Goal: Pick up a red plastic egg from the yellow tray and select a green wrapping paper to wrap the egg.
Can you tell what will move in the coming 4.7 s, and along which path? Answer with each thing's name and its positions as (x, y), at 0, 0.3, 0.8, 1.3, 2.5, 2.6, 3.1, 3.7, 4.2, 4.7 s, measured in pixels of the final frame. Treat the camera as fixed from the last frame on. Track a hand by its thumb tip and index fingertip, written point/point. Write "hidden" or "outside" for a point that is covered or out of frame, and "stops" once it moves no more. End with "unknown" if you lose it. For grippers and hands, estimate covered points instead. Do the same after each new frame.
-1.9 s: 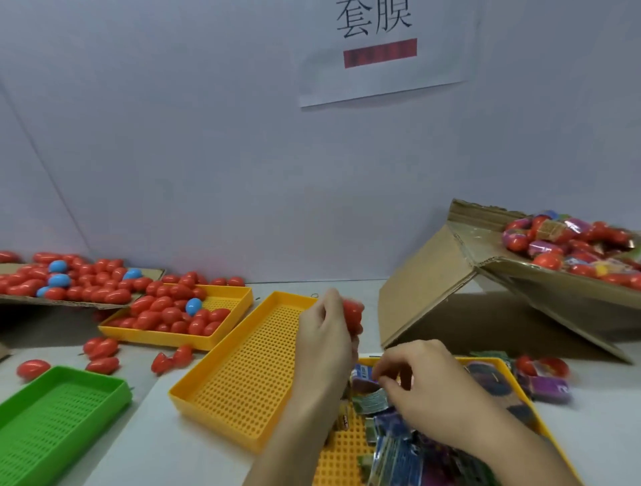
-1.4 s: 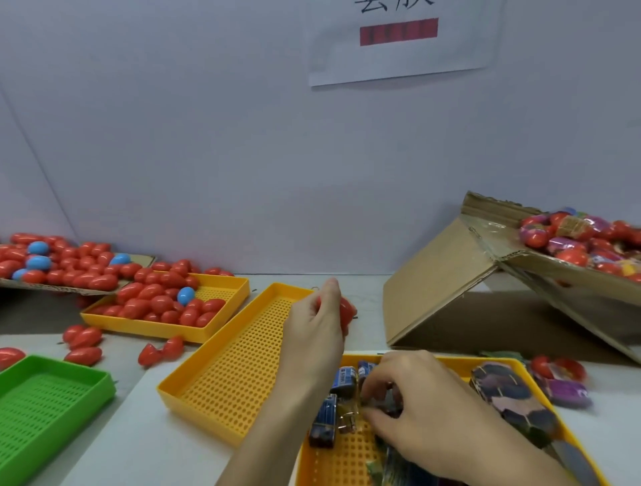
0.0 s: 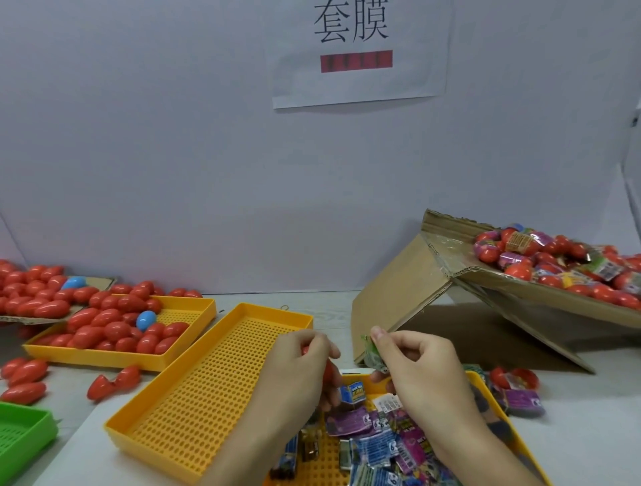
red plastic egg: (327, 371) (323, 359) (326, 361) (316, 352) (311, 349) (311, 346) (320, 353) stops
green wrapper sleeve: (374, 356) (364, 352) (358, 359) (365, 356) (354, 351) (355, 352) (371, 357) (367, 348) (349, 343) (346, 351)
left hand: (320, 336)/(337, 361) (370, 340)/(366, 364) (374, 348)/(365, 364) (357, 334)/(362, 345) (343, 330)/(348, 347) (343, 327)/(349, 343) (364, 332)/(355, 337) (372, 348)/(370, 363) (358, 348)/(346, 355) (361, 348)/(345, 348)
right hand: (375, 325)/(365, 349) (369, 329)/(359, 337) (354, 350)/(347, 345) (370, 340)/(361, 323) (378, 347)/(364, 311) (373, 348)/(361, 314) (376, 338)/(374, 307) (377, 345)/(366, 306) (353, 349)/(350, 316) (356, 359)/(362, 339)

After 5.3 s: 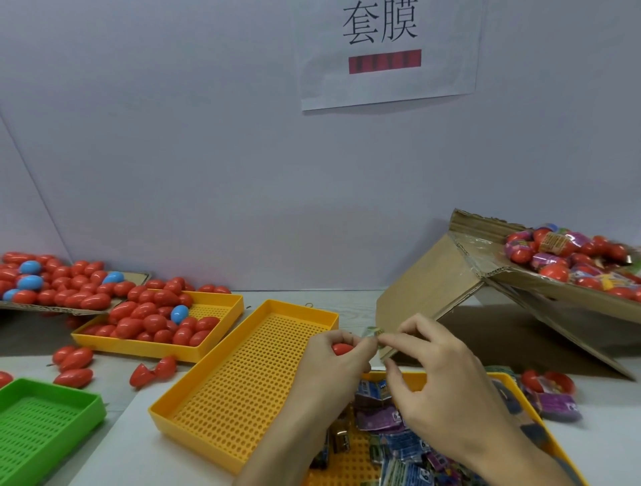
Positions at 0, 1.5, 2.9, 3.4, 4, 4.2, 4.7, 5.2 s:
red plastic egg: (343, 350) (347, 347) (348, 352) (355, 358) (363, 352) (360, 348) (375, 355) (379, 347)
green wrapper sleeve: (372, 334) (397, 344) (391, 332) (391, 332) (405, 329) (401, 330) stops
left hand: (378, 332)/(372, 352) (397, 337)/(400, 339) (381, 336)/(390, 350) (378, 333)/(384, 341) (361, 317)/(382, 358) (356, 317)/(379, 348) (378, 331)/(382, 340) (384, 329)/(382, 335)
right hand: (375, 360)/(366, 338) (401, 324)/(381, 351) (401, 326)/(389, 310) (394, 337)/(386, 317) (404, 328)/(410, 323) (402, 330)/(405, 323) (401, 332)/(397, 325) (396, 337)/(392, 327)

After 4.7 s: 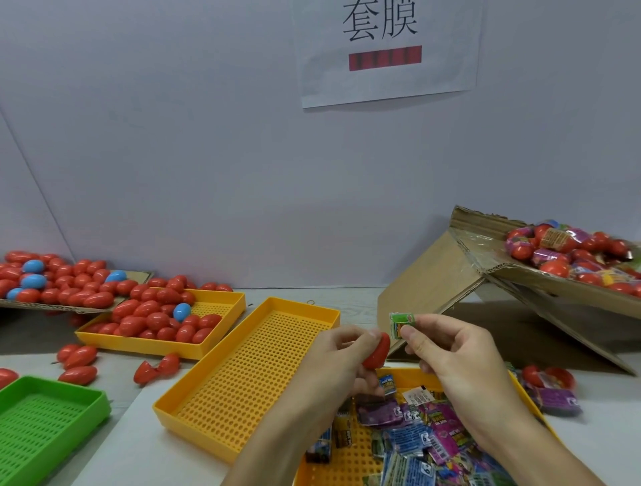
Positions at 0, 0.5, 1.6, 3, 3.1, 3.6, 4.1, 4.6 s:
red plastic egg: (377, 351) (380, 343) (378, 338) (379, 337) (378, 337) (374, 327) (384, 327) (380, 326)
green wrapper sleeve: (402, 325) (398, 327) (394, 337) (394, 335) (392, 334) (389, 322) stops
left hand: (379, 327)/(383, 336) (385, 326)/(383, 331) (402, 347)/(385, 323) (396, 351)/(386, 329) (396, 351)/(386, 329) (389, 332)/(385, 315) (399, 321)/(387, 310) (404, 323)/(396, 317)
right hand: (402, 328)/(398, 321) (398, 333)/(393, 323) (404, 329)/(394, 323) (406, 327)/(392, 324) (406, 331)/(393, 331) (386, 342)/(391, 314) (373, 350)/(390, 314) (370, 357)/(384, 304)

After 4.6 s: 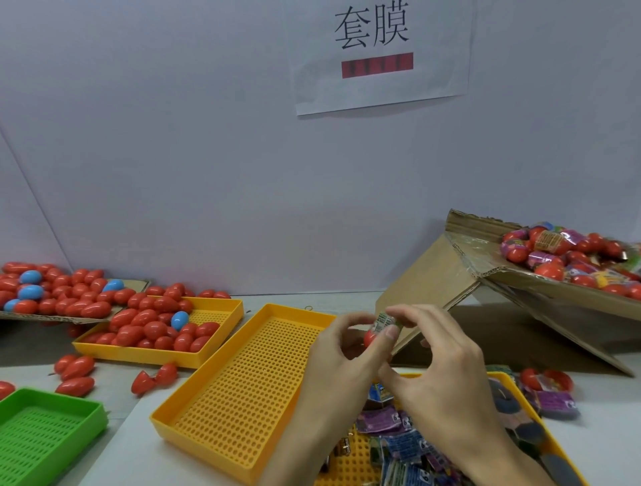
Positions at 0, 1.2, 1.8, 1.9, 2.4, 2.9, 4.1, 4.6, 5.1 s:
red plastic egg: (377, 333) (367, 342) (368, 346) (367, 347) (368, 346) (377, 347) (385, 346) (386, 341) (380, 341)
green wrapper sleeve: (383, 326) (368, 336) (368, 344) (367, 346) (369, 345) (380, 344) (387, 343) (386, 339) (381, 335)
left hand: (400, 329)/(392, 322) (393, 328)/(401, 352) (395, 344)/(394, 366) (394, 348)/(389, 364) (396, 346)/(393, 363) (379, 318)/(411, 340) (372, 323)/(403, 350) (384, 331)/(386, 339) (379, 325)/(395, 347)
right hand: (367, 364)/(380, 310) (360, 371)/(367, 316) (363, 384)/(364, 318) (365, 386)/(365, 321) (364, 387)/(363, 319) (368, 374)/(367, 311) (373, 366)/(372, 318) (370, 364)/(377, 298) (370, 355)/(367, 320)

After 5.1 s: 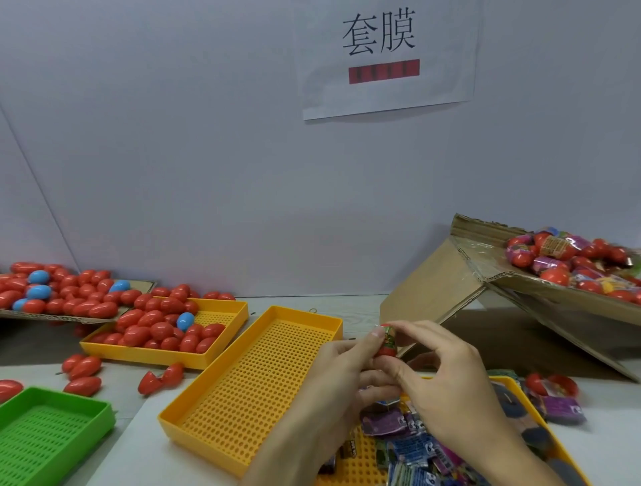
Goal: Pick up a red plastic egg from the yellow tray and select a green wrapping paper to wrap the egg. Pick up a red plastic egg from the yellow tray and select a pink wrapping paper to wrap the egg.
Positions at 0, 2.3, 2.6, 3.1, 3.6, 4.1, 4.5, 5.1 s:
red plastic egg: (212, 331) (223, 298) (335, 255) (337, 342) (324, 341) (345, 355) (350, 358) (335, 349)
pink wrapper sleeve: (384, 423) (384, 423) (384, 423) (382, 425) (374, 408) (393, 366) (391, 352) (384, 343)
left hand: (386, 328)/(401, 350) (239, 280)/(237, 291) (321, 236)/(343, 261) (362, 327)/(353, 347) (353, 319)/(352, 344) (385, 326)/(389, 364) (397, 352)/(391, 364) (384, 337)/(378, 343)
right hand: (377, 357)/(374, 323) (393, 366)/(380, 370) (371, 408)/(371, 417) (361, 418)/(362, 424) (366, 404)/(367, 405) (394, 340)/(386, 349) (406, 325)/(387, 338) (402, 339)/(388, 337)

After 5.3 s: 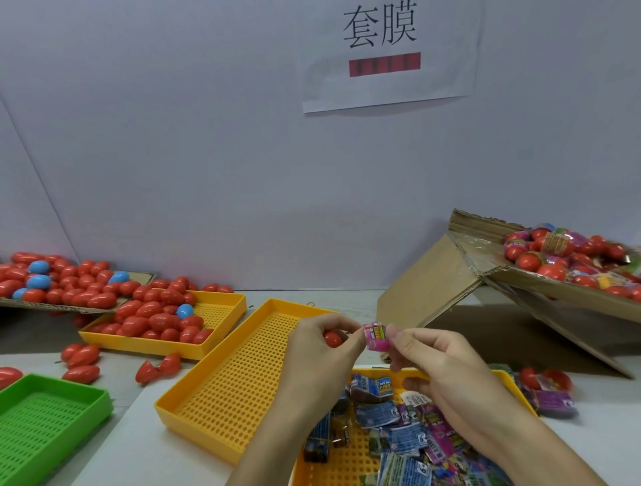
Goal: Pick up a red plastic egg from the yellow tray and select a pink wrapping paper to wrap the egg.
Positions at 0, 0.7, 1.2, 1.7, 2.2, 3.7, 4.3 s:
red plastic egg: (334, 339) (347, 348) (354, 352) (350, 349) (364, 366) (345, 321) (340, 302)
pink wrapper sleeve: (377, 337) (378, 343) (381, 335) (389, 347) (386, 347) (403, 329) (402, 320)
left hand: (372, 325)/(373, 337) (381, 332)/(392, 344) (377, 331)/(387, 360) (386, 333)/(383, 359) (384, 336)/(398, 360) (337, 297)/(354, 308) (335, 296)/(343, 286)
right hand: (390, 327)/(369, 346) (384, 333)/(373, 361) (390, 329)/(400, 360) (388, 321)/(380, 351) (386, 340)/(382, 358) (416, 324)/(409, 338) (414, 320)/(403, 329)

